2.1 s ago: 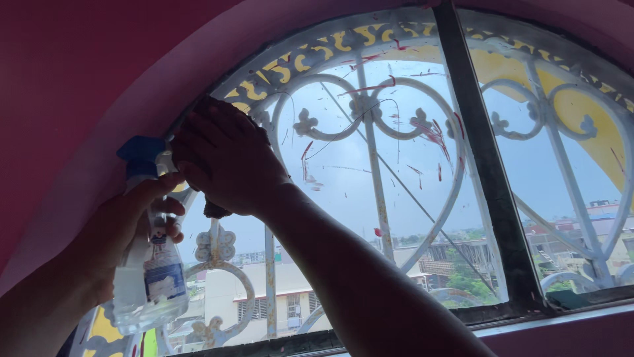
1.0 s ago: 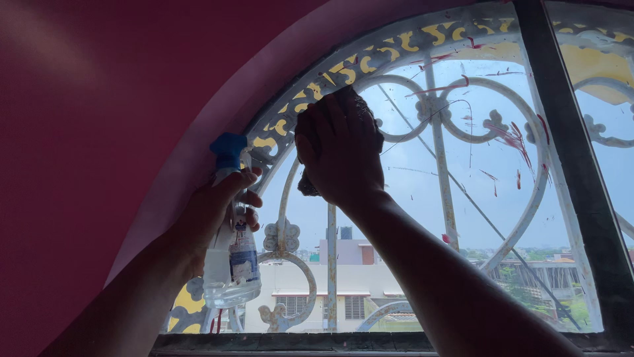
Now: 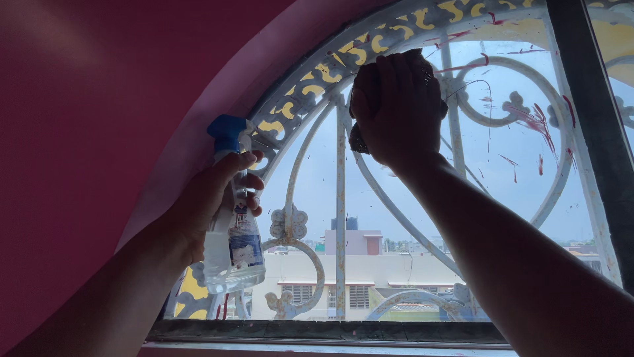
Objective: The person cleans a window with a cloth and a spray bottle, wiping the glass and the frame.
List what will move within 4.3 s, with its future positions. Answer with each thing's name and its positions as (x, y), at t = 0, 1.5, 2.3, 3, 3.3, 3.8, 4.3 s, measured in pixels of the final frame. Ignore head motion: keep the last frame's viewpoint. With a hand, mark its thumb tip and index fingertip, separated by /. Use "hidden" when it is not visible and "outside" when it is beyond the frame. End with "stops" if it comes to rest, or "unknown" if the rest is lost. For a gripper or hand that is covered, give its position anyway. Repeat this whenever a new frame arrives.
clear spray bottle with blue nozzle: (233, 208) (211, 221) (303, 196) (335, 191) (344, 192) stops
dark cleaning cloth: (396, 101) (416, 108) (363, 180) (468, 161) (501, 125) (477, 177) (542, 147)
left hand: (255, 161)/(258, 164) (241, 175)/(249, 175) (323, 144)/(332, 147) (365, 143)/(357, 147) (373, 149)/(361, 165) stops
right hand: (358, 94)/(368, 86) (375, 106)/(385, 99) (329, 185)/(325, 152) (433, 188)/(431, 153) (450, 129)/(462, 128) (433, 197)/(440, 148) (488, 159)/(502, 137)

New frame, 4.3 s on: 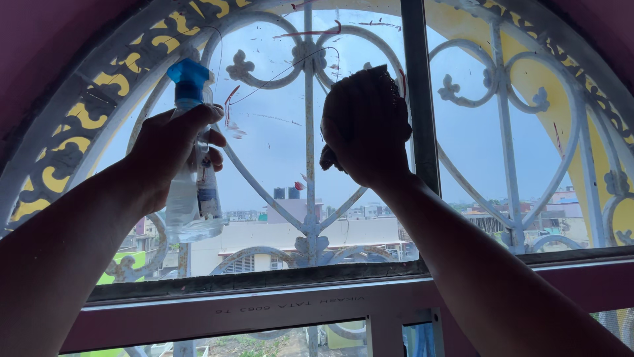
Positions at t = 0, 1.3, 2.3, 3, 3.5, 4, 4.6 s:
clear spray bottle with blue nozzle: (193, 154) (325, 139) (271, 150) (269, 148) (238, 148) (161, 148) (160, 153)
dark cleaning cloth: (366, 117) (383, 180) (358, 111) (363, 153) (330, 78) (244, 107) (350, 98)
left hand: (218, 116)/(215, 127) (352, 85)/(343, 109) (292, 97)/(291, 123) (286, 93)/(289, 117) (251, 87)/(259, 114) (169, 87)/(182, 109) (162, 84)/(185, 111)
right hand: (325, 126)/(335, 106) (356, 207)/(356, 150) (319, 104)/(327, 77) (319, 145)/(351, 117) (288, 60)/(316, 38) (206, 126)/(207, 82) (306, 96)/(324, 66)

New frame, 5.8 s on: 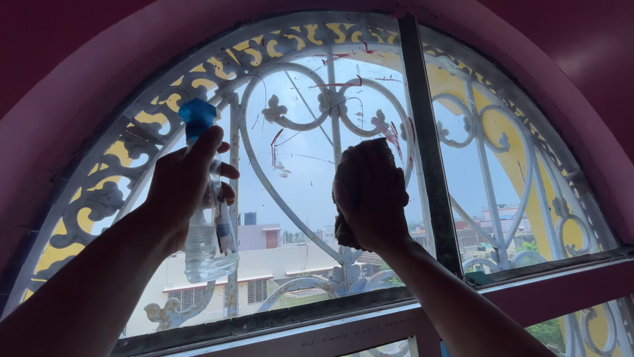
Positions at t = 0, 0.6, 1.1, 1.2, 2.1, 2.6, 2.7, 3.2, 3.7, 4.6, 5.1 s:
clear spray bottle with blue nozzle: (208, 195) (208, 196) (201, 198) (200, 197) (206, 199) (239, 222) (238, 220) (241, 218) (166, 232) (51, 259) (49, 259)
dark cleaning cloth: (369, 190) (365, 141) (285, 194) (292, 188) (381, 202) (352, 197) (356, 186) (386, 165) (278, 173) (219, 195) (261, 165)
left hand: (217, 135)/(228, 154) (219, 133)/(231, 154) (215, 135)/(225, 156) (214, 135)/(224, 157) (223, 141)/(227, 161) (253, 163)/(253, 178) (252, 162)/(254, 177) (254, 159)/(258, 175) (183, 167)/(188, 186) (71, 185)/(80, 201) (72, 186)/(83, 212)
right hand: (331, 191)/(337, 166) (334, 123)/(349, 109) (252, 220)/(249, 167) (258, 214)/(252, 162) (349, 203)/(362, 180) (312, 217)/(318, 168) (324, 200)/(328, 170) (348, 154)/(375, 122) (229, 187)/(245, 143) (177, 220)/(169, 176) (215, 165)/(224, 131)

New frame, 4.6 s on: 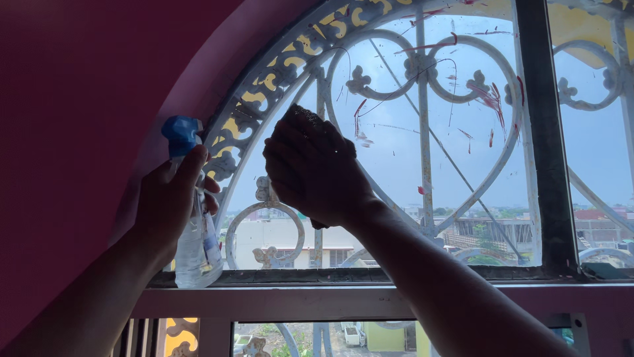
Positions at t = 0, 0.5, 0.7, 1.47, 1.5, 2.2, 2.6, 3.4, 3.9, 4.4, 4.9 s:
clear spray bottle with blue nozzle: (194, 206) (193, 206) (192, 207) (190, 202) (190, 203) (190, 204) (189, 202) (190, 201) (264, 197) (305, 200) (311, 201)
dark cleaning cloth: (308, 162) (345, 134) (315, 135) (296, 206) (301, 206) (324, 157) (254, 184) (315, 224) (382, 223) (458, 221) (526, 206)
left hand: (203, 152)/(209, 165) (205, 153)/(211, 173) (208, 157)/(212, 175) (210, 161)/(210, 173) (210, 160)/(210, 172) (209, 159)/(208, 174) (209, 161)/(209, 174) (209, 160)/(207, 172) (284, 156)/(275, 169) (328, 161)/(317, 172) (336, 162)/(323, 172)
right hand: (275, 182)/(269, 145) (305, 135)/(312, 104) (278, 131)/(286, 108) (272, 235)/(255, 204) (279, 235)/(262, 205) (290, 179)/(289, 139) (223, 209)/(217, 164) (305, 271)/(273, 232) (370, 272)/(339, 229) (452, 272)/(415, 214) (520, 216)/(492, 181)

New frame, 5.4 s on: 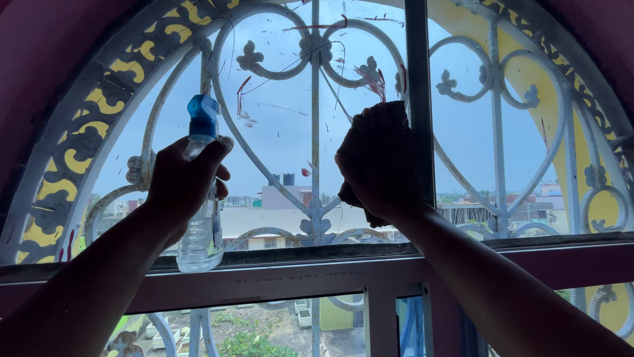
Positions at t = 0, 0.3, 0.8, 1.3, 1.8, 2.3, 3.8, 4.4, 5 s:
clear spray bottle with blue nozzle: (202, 186) (200, 185) (200, 184) (200, 184) (204, 186) (202, 183) (204, 171) (121, 185) (109, 340)
dark cleaning cloth: (376, 161) (344, 129) (262, 146) (311, 142) (308, 138) (260, 140) (254, 186) (199, 220) (194, 356)
left hand: (229, 143)/(222, 155) (226, 143)/(221, 154) (227, 140)/(223, 156) (226, 142)/(221, 157) (228, 142)/(226, 154) (226, 138)/(224, 155) (220, 125)/(221, 141) (146, 122)/(148, 138) (146, 276)/(126, 268)
right hand: (337, 160)/(357, 136) (305, 127)/(325, 102) (216, 169)/(224, 111) (273, 147)/(283, 117) (269, 132)/(290, 98) (216, 146)/(228, 100) (219, 178)/(224, 142) (162, 236)/(168, 170) outside/(148, 310)

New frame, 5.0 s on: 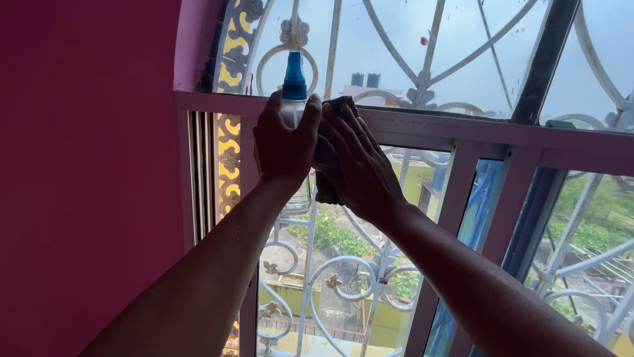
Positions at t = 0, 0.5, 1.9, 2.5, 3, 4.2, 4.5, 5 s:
clear spray bottle with blue nozzle: (294, 134) (264, 199) (280, 225) (331, 236) (345, 163) (380, 14) outside outside
dark cleaning cloth: (342, 149) (338, 204) (343, 194) (374, 197) (398, 129) (452, 20) (446, 25) (430, 29)
sliding glass window pane: (404, 253) (362, 256) (389, 250) (441, 255) (441, 239) (441, 239) (441, 239) hidden
left hand: (317, 97)/(299, 96) (281, 179)/(265, 170) (295, 210)/(286, 197) (349, 218)/(343, 209) (372, 150)/(360, 138) outside outside outside
right hand: (314, 160)/(320, 116) (320, 214)/(322, 182) (314, 201)/(315, 175) (352, 207)/(351, 179) (370, 141)/(382, 103) outside (429, 3)/outside (411, 8)/outside

